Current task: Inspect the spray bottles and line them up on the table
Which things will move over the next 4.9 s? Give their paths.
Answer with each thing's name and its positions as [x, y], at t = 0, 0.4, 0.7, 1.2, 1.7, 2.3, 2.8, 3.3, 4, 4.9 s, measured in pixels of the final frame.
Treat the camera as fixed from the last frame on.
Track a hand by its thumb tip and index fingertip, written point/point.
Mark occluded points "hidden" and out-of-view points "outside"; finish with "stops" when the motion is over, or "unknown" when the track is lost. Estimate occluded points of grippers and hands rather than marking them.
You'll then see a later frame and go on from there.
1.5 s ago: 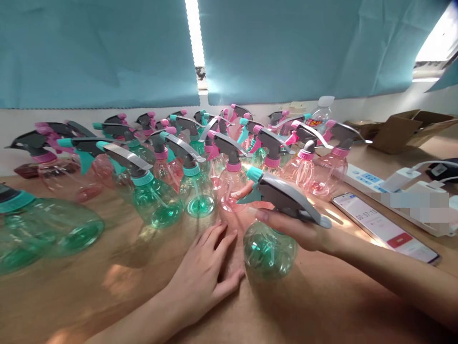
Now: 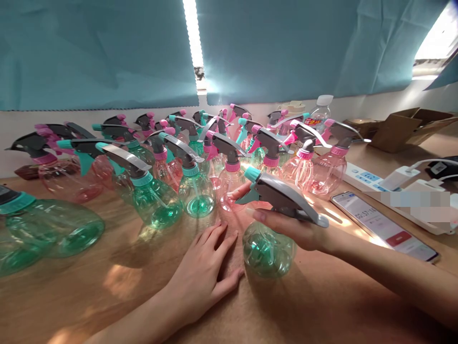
right hand: [250, 215]/[241, 201] [250, 216]/[240, 201] [249, 213]/[248, 207] [248, 212]/[262, 216] [254, 213]/[245, 199] [251, 217]/[241, 198] [251, 217]/[240, 197] [251, 218]/[238, 197] [250, 212]/[254, 211] [245, 218]/[231, 190]

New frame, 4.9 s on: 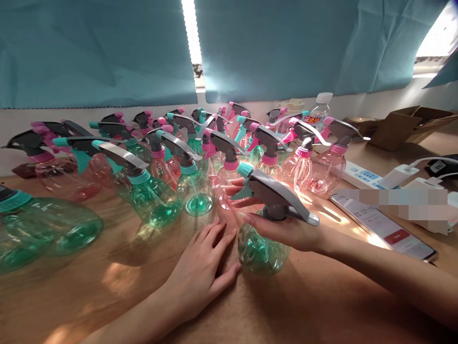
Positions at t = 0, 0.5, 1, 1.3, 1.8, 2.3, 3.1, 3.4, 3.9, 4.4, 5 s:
right hand: [243, 217]/[229, 189] [244, 220]/[224, 189] [248, 219]/[230, 188] [250, 219]/[232, 194] [255, 217]/[238, 203] [254, 218]/[236, 202] [251, 221]/[230, 196] [252, 221]/[229, 196] unknown

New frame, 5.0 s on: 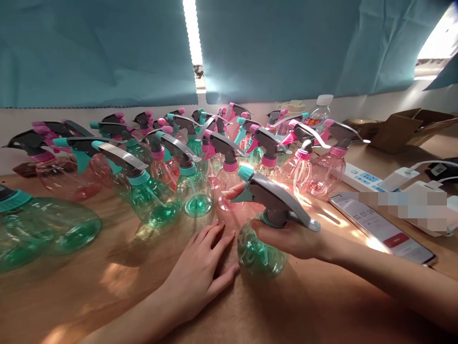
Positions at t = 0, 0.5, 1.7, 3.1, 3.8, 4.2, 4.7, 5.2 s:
green spray bottle with grey and teal trigger: [266, 228] [267, 228] [107, 308] [103, 211] [101, 204] stops
green spray bottle with grey and teal trigger: [149, 191] [149, 191] [149, 191] [149, 191] [148, 203] [149, 211] [197, 276] [262, 245]
left hand: [235, 264]/[237, 236] [235, 263]/[237, 237] outside/[94, 286] [76, 322]/[80, 289] [63, 330]/[85, 299] [74, 320]/[91, 298] [201, 311]/[181, 247] [278, 294]/[257, 218]
right hand: [253, 219]/[233, 200] [253, 217]/[233, 194] outside [66, 220]/[84, 193] [120, 203]/[148, 182] [113, 206]/[135, 193] [145, 309]/[181, 278] [241, 243]/[232, 207]

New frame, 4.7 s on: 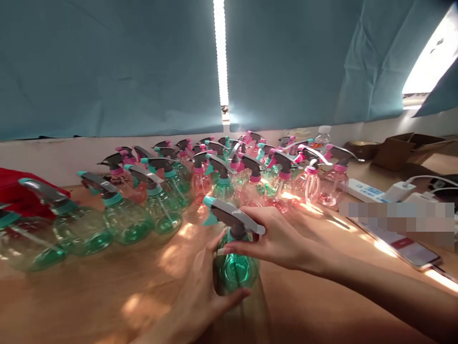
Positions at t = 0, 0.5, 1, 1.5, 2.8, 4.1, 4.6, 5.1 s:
green spray bottle with grey and teal trigger: [237, 256] [287, 233] [286, 224] stops
left hand: [241, 285]/[224, 234] [302, 270]/[281, 214] [275, 264]/[267, 221] [269, 258]/[263, 225] [269, 253]/[263, 226] stops
right hand: [224, 251]/[239, 240] [278, 215]/[269, 196] [274, 202]/[266, 200] [277, 195]/[294, 205] [273, 215]/[259, 191] [278, 212]/[259, 196] [276, 213]/[268, 202] [276, 213]/[262, 196]

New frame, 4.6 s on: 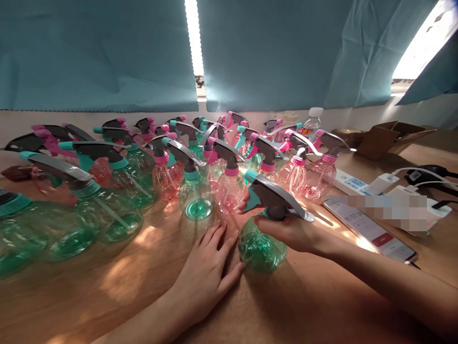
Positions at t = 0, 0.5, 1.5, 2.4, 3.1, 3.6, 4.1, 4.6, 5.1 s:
right hand: [253, 219]/[243, 206] [253, 220]/[236, 200] [247, 221]/[226, 191] [257, 221]/[233, 186] [261, 219]/[248, 208] [259, 218]/[241, 206] [258, 218]/[241, 208] [252, 214]/[232, 196] [250, 215]/[233, 186]

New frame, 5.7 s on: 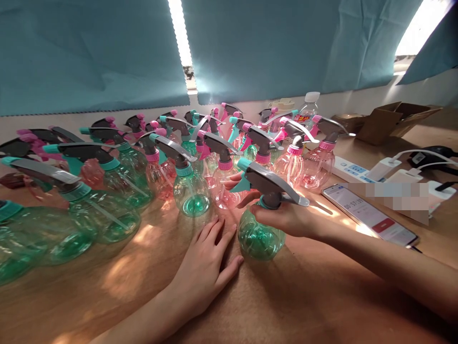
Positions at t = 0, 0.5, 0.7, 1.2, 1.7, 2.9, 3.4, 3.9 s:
right hand: [249, 210]/[224, 186] [251, 211]/[241, 204] [253, 211]/[242, 203] [249, 210]/[229, 186] [249, 210]/[226, 184] [244, 210]/[232, 191] [251, 210]/[240, 198] [252, 213]/[232, 193]

